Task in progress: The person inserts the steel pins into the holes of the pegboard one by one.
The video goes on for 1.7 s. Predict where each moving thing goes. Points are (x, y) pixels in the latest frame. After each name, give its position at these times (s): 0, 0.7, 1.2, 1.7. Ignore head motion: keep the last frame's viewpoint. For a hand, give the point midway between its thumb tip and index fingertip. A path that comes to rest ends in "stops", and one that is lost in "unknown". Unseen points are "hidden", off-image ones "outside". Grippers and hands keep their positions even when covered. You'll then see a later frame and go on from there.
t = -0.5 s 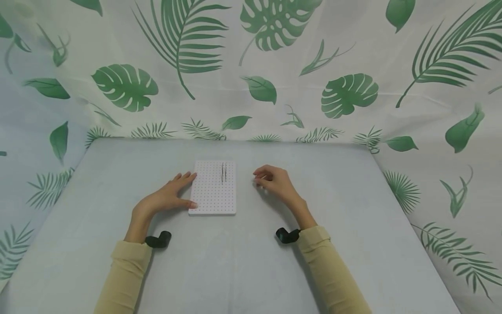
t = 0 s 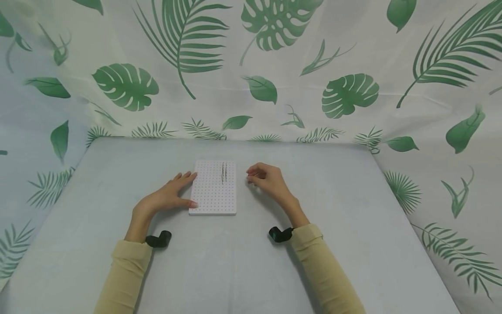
thin steel pin: (247, 179) (235, 179) (228, 179) (226, 179)
right hand: (257, 176) (245, 175) (239, 176) (236, 177)

